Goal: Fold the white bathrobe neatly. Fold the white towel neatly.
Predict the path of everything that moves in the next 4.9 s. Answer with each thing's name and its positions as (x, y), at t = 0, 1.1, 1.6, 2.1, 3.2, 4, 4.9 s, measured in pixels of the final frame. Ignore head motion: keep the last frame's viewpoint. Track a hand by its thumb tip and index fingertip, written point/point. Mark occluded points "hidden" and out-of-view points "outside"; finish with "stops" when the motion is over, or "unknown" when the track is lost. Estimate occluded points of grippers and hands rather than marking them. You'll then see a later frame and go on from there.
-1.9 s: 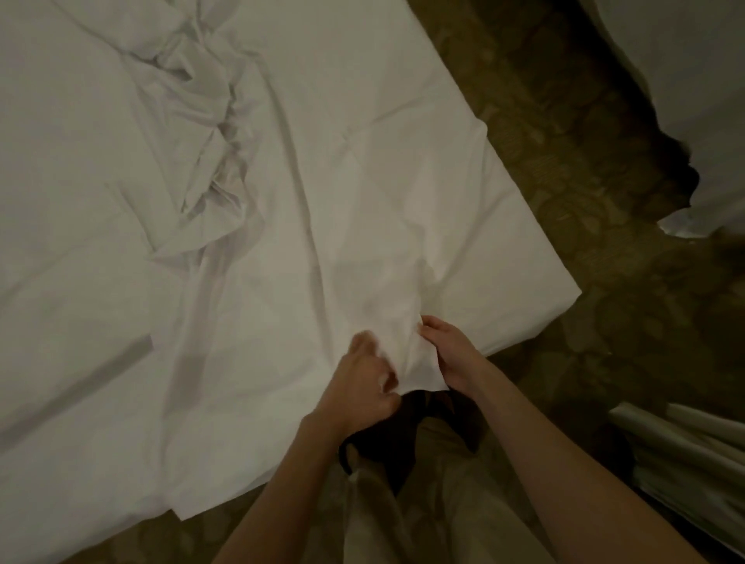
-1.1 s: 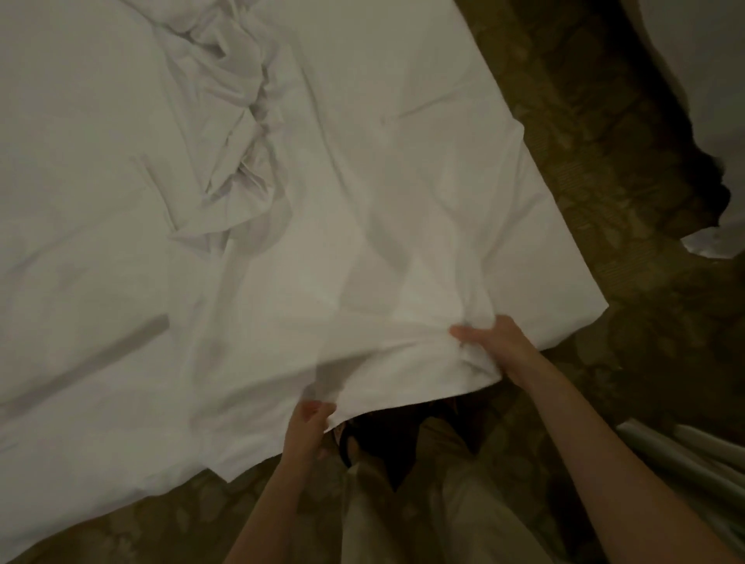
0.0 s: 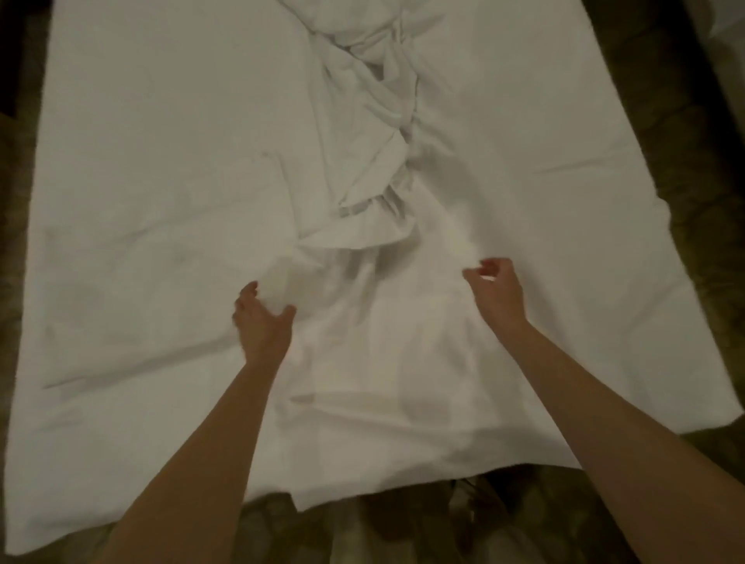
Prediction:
white bathrobe: (390, 233) (368, 216) (383, 211) (385, 219) (381, 223) (397, 200) (384, 84)
left hand: (289, 309)/(253, 288) (255, 253)/(258, 254) (323, 437)/(302, 435) (296, 420)/(293, 426) (294, 434)/(267, 441) (351, 419)/(310, 400) (605, 22)/(577, 43)
right hand: (464, 267)/(481, 261) (383, 216)/(389, 205) (543, 340)/(564, 353) (575, 373)/(613, 372) (583, 388)/(596, 378) (605, 407)/(621, 385) (734, 206)/(704, 166)

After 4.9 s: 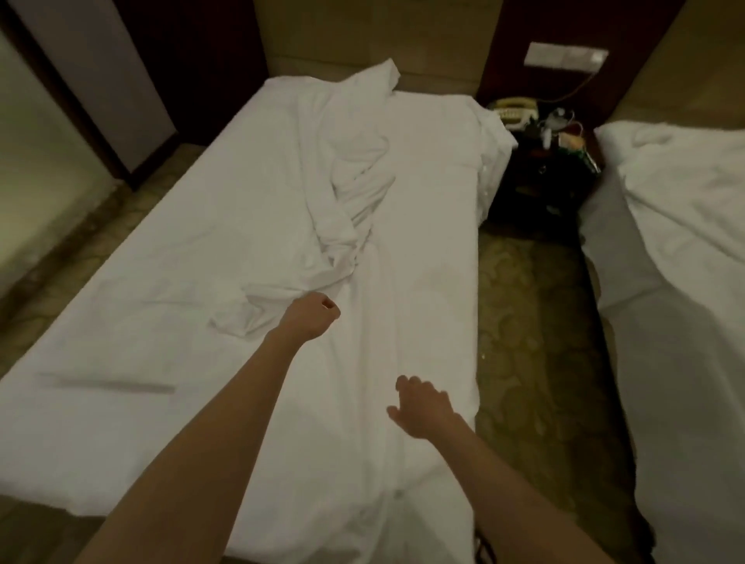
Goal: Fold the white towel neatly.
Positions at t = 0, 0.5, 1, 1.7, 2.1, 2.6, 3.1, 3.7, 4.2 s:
white bathrobe: (338, 279) (338, 279) (338, 279) (338, 279) (338, 279) (328, 296) (320, 298) (325, 303) (348, 311)
left hand: (335, 311)/(334, 312) (363, 389)/(356, 391) (350, 329)/(338, 333) (439, 339)/(427, 349) (404, 289)/(399, 295) (384, 349)/(384, 349) (360, 349)/(358, 349) (382, 335)/(373, 346) (394, 367)/(388, 373)
right hand: (388, 402)/(400, 380) (391, 304)/(390, 281) (431, 353)/(420, 334) (410, 271)/(390, 255) (435, 296)/(423, 290) (378, 299)/(381, 299) (365, 267)/(370, 268) (372, 267)/(372, 268) (401, 254)/(397, 264)

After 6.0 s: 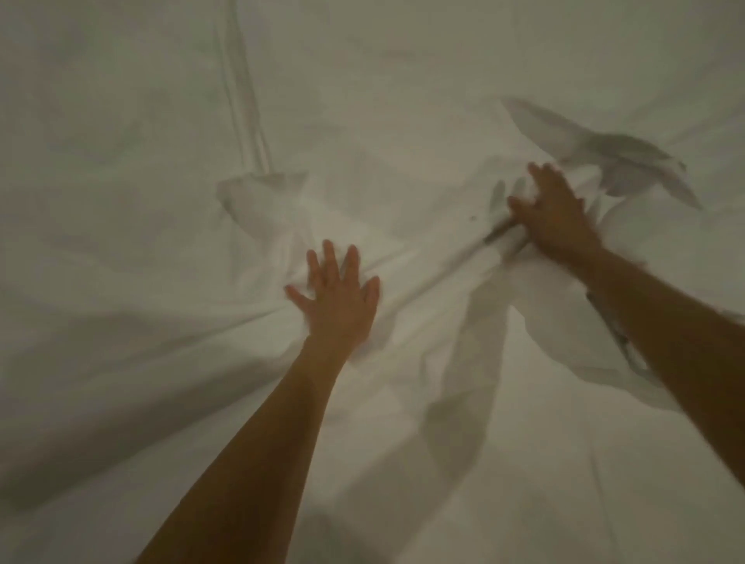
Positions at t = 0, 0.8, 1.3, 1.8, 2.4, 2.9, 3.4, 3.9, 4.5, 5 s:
white bathrobe: (442, 250) (471, 287) (495, 361) (499, 371) (628, 336) (741, 312) (681, 278) (682, 307) outside outside
left hand: (376, 279)/(353, 249) (402, 338)/(381, 326) (472, 497)/(438, 478) outside (725, 429)/(681, 425) (656, 336)/(612, 313) (633, 304)/(646, 297) (644, 378)/(639, 361) outside outside
right hand: (512, 198)/(537, 169) (522, 288)/(520, 283) (638, 483)/(638, 480) (630, 521)/(628, 521) outside outside outside outside outside outside

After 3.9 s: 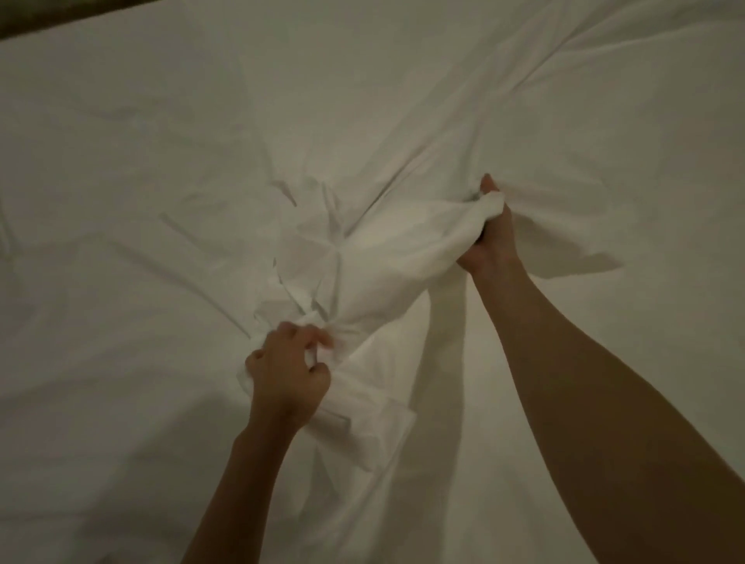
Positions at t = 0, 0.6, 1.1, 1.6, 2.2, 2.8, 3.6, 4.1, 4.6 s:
white bathrobe: (338, 291) (594, 219) (703, 239) (669, 266) (519, 339) (413, 358) (418, 360) (417, 263) (408, 226)
left hand: (321, 362)/(334, 345) (612, 236)/(570, 162) outside/(738, 213) (636, 264)/(614, 242) (409, 480)/(417, 487) (341, 442)/(345, 429) (365, 304)/(374, 303) (323, 162)/(342, 171) (404, 169)/(379, 146)
right hand: (475, 173)/(452, 176) outside outside (681, 286)/(649, 298) (611, 368)/(606, 377) (513, 367)/(504, 341) (476, 269)/(463, 282) (495, 113)/(495, 129) (411, 168)/(408, 142)

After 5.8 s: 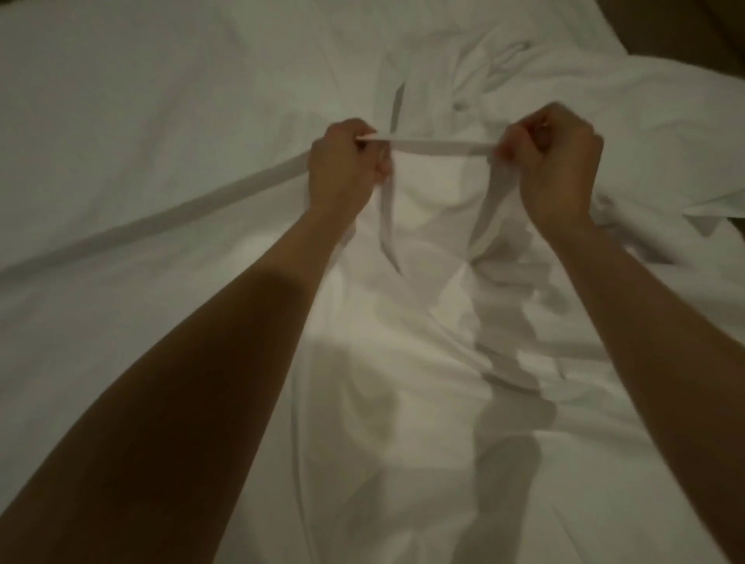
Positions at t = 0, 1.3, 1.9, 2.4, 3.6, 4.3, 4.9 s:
white bathrobe: (372, 302) (367, 313) (372, 374) (391, 361) (185, 471) outside outside
left hand: (372, 143)/(384, 154) (382, 441)/(372, 384) (447, 527)/(453, 454) (470, 507)/(476, 481) outside outside outside
right hand: (513, 131)/(508, 141) (465, 414)/(459, 366) (574, 455)/(576, 470) (590, 451)/(592, 454) outside outside outside

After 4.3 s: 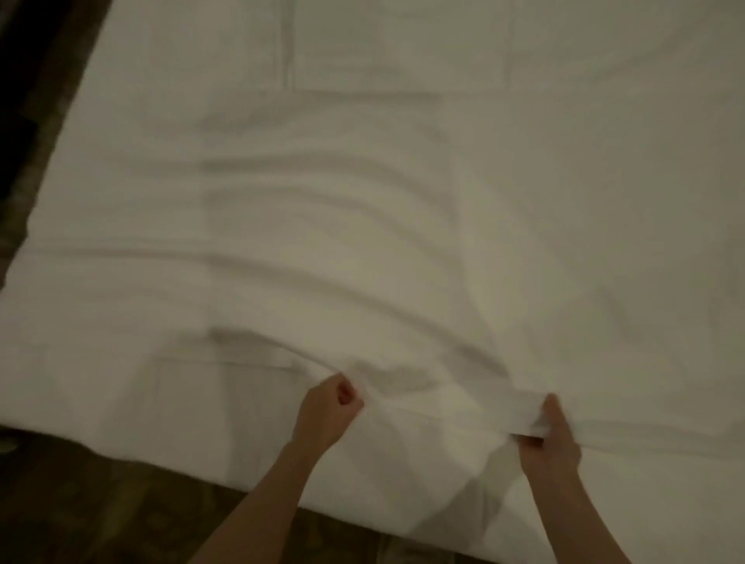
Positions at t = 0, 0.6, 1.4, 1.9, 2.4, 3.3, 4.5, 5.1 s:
white bathrobe: (466, 256) (368, 248) (372, 269) (249, 248) (212, 248) (81, 228) (86, 229) (181, 220)
left hand: (356, 398)/(352, 396) (242, 363)/(250, 359) (230, 367)/(247, 360) (135, 313)/(157, 306) (78, 330)/(88, 329) outside unknown
right hand: (540, 394)/(543, 390) (387, 370)/(389, 368) (379, 392)/(377, 386) (214, 341)/(229, 337) (179, 346)/(190, 347) (21, 294)/(48, 264) outside/(53, 154) (175, 142)/(192, 142)

